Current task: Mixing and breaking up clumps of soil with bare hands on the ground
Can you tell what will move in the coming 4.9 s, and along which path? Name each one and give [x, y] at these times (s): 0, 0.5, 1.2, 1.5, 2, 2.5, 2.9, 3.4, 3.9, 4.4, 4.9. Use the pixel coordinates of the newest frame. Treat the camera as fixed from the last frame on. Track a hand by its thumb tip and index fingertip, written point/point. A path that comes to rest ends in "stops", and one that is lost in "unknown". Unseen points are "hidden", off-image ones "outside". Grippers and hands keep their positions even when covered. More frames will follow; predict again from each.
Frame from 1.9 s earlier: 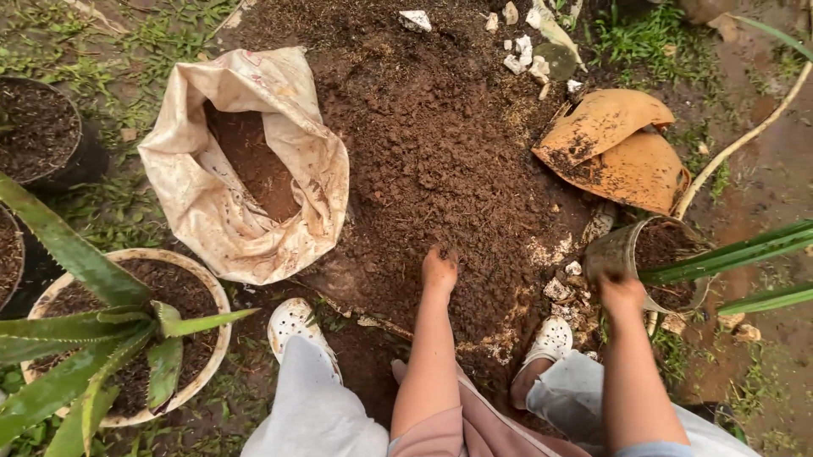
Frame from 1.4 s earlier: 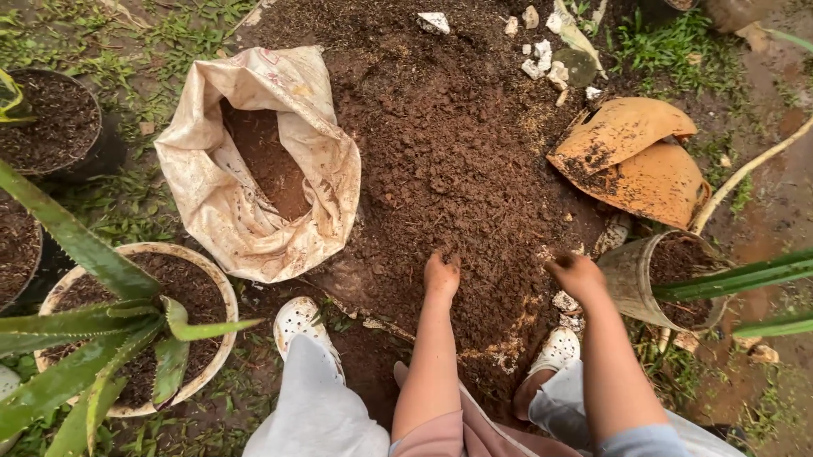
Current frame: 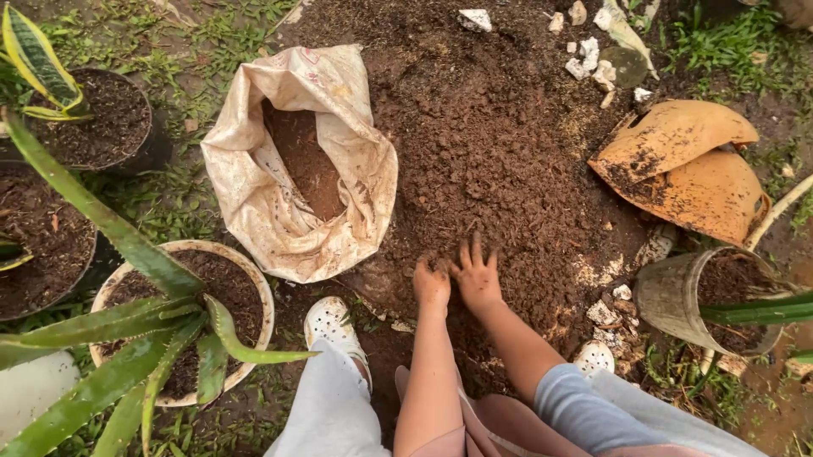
left hand: [439, 262]/[428, 260] [449, 260]/[441, 256] [481, 272]/[471, 266] [480, 274]/[472, 266] [477, 279]/[467, 272] [478, 275]/[466, 268] [477, 272]/[463, 268] [460, 270]/[451, 266] [460, 266]/[450, 262] [460, 261]/[453, 259] [457, 258]/[449, 257]
right hand: [461, 276]/[452, 263] [488, 244]/[508, 233] [499, 271]/[507, 265] [512, 285]/[522, 269] [499, 289]/[517, 280] [492, 260]/[505, 238] [510, 290]/[504, 278] [464, 212]/[473, 180] [478, 267]/[483, 244] [463, 240]/[469, 212] [465, 251]/[471, 240]

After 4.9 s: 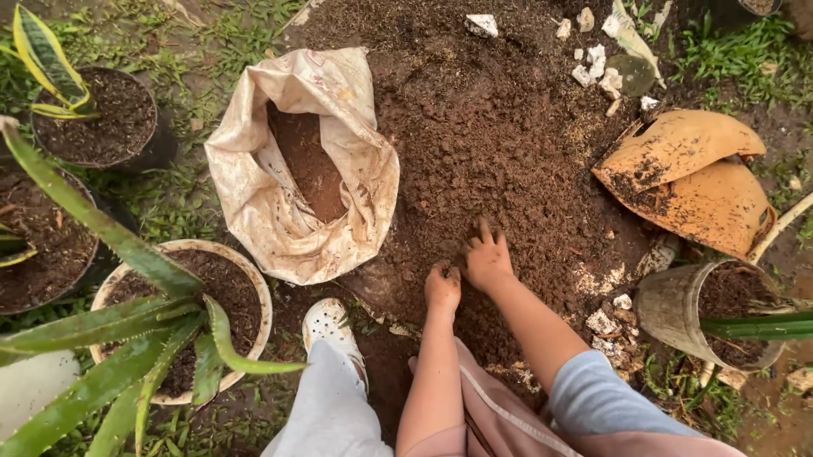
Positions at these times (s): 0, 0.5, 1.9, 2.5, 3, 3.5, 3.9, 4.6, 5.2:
left hand: [456, 268]/[448, 266] [463, 270]/[452, 269] [454, 267]/[455, 268] [471, 269]/[463, 262] [482, 279]/[464, 264] [455, 263]/[452, 265] [470, 273]/[456, 262] [481, 289]/[460, 270] [471, 276]/[456, 262]
right hand: [463, 262]/[470, 250] [493, 262]/[499, 251] [469, 264]/[472, 246] [489, 269]/[488, 262] [519, 271]/[526, 244] [514, 252]/[521, 248] [488, 258]/[491, 251] [501, 292]/[509, 271] [522, 256]/[529, 248]

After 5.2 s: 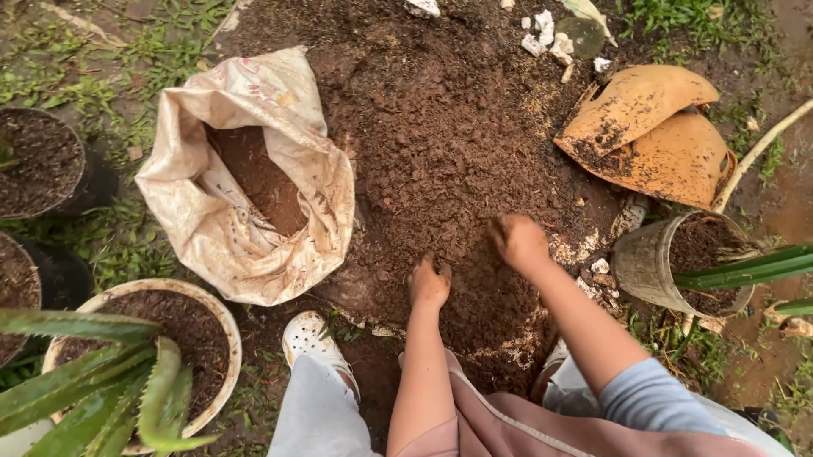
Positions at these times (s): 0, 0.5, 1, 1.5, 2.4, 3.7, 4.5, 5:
left hand: [444, 269]/[429, 256] [451, 275]/[432, 254] [453, 276]/[435, 256] [446, 272]/[423, 253] [417, 263]/[409, 257] [422, 260]/[421, 259] [434, 256]/[427, 257] [466, 267]/[445, 253]
right hand: [491, 243]/[498, 233] [492, 232]/[504, 222] [534, 270]/[528, 258] [508, 228]/[494, 222] [449, 253]/[441, 232] [436, 232]/[437, 227] [448, 247]/[448, 234] [482, 237]/[481, 235]

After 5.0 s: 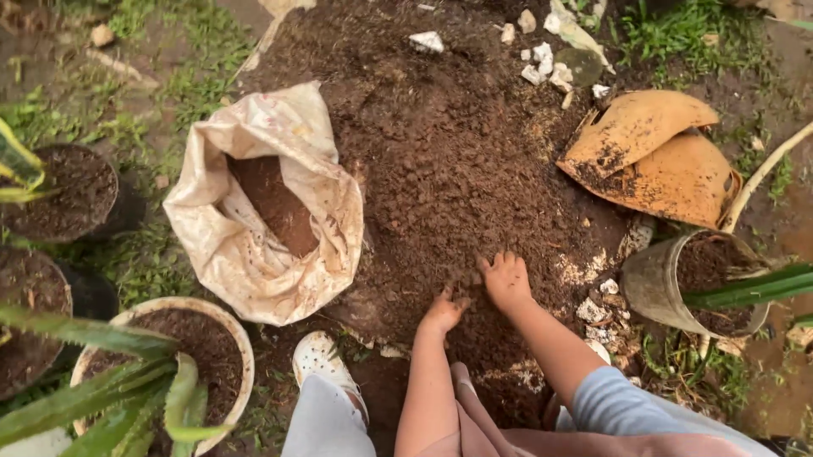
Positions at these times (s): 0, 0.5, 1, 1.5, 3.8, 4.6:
left hand: [472, 298]/[452, 284] [469, 295]/[447, 281] [465, 299]/[440, 286] [471, 297]/[444, 290] [468, 302]/[446, 299] [464, 299]/[443, 300]
right hand: [487, 269]/[486, 266] [509, 251]/[521, 227] [483, 258]/[484, 254] [521, 248]/[525, 231] [495, 282]/[506, 251] [503, 249]/[506, 240]

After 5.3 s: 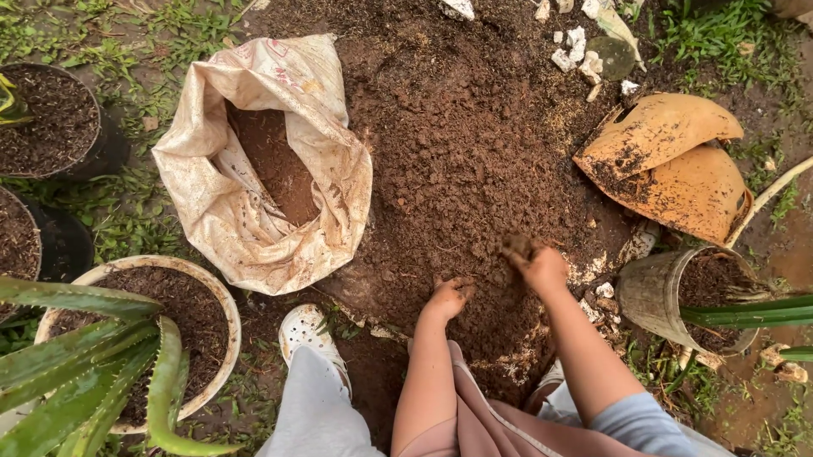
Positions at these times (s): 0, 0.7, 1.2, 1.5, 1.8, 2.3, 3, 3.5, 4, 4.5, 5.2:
left hand: [463, 281]/[436, 278] [463, 284]/[437, 277] [463, 284]/[439, 277] [461, 285]/[438, 279] [460, 283]/[437, 278] [455, 282]/[433, 278] [457, 286]/[433, 274] [455, 282]/[433, 277] [456, 285]/[433, 276] [451, 283]/[437, 276] [465, 292]/[455, 276]
right hand: [507, 261]/[521, 256] [502, 253]/[511, 246] [515, 249]/[529, 243] [500, 281]/[511, 263] [510, 264]/[525, 263] [502, 250]/[510, 231] [508, 241]/[525, 239] [487, 238]/[503, 222] [476, 266]/[493, 257] [488, 275]/[489, 262] [455, 232]/[464, 227]

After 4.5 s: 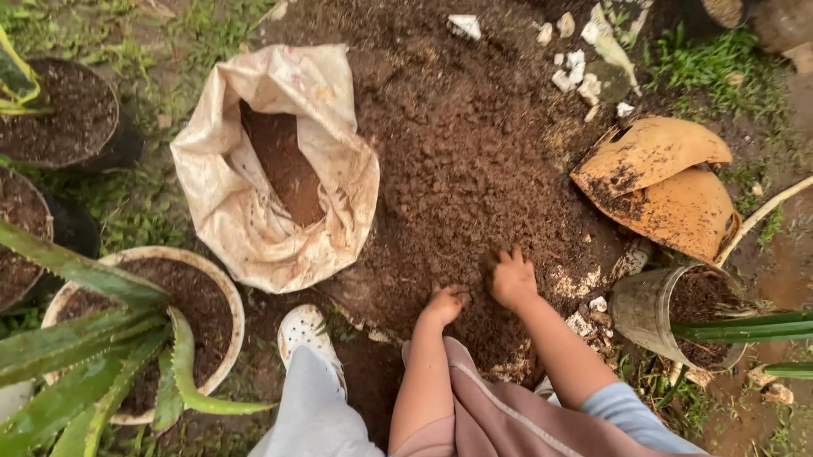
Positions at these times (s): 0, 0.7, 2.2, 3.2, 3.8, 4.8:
pile of clumpy brown soil: [473, 207] [467, 198] [465, 197] [469, 192] [462, 192] [502, 211]
left hand: [454, 285]/[440, 278] [468, 293]/[458, 278] [446, 274]/[433, 260] [447, 270]/[436, 256] [450, 275]/[433, 259] [463, 256]/[465, 245]
right hand: [491, 278]/[492, 266] [462, 233]/[471, 229] [449, 222]/[456, 195] [463, 252]/[455, 234] [507, 231]/[522, 230] [498, 258]/[503, 263]

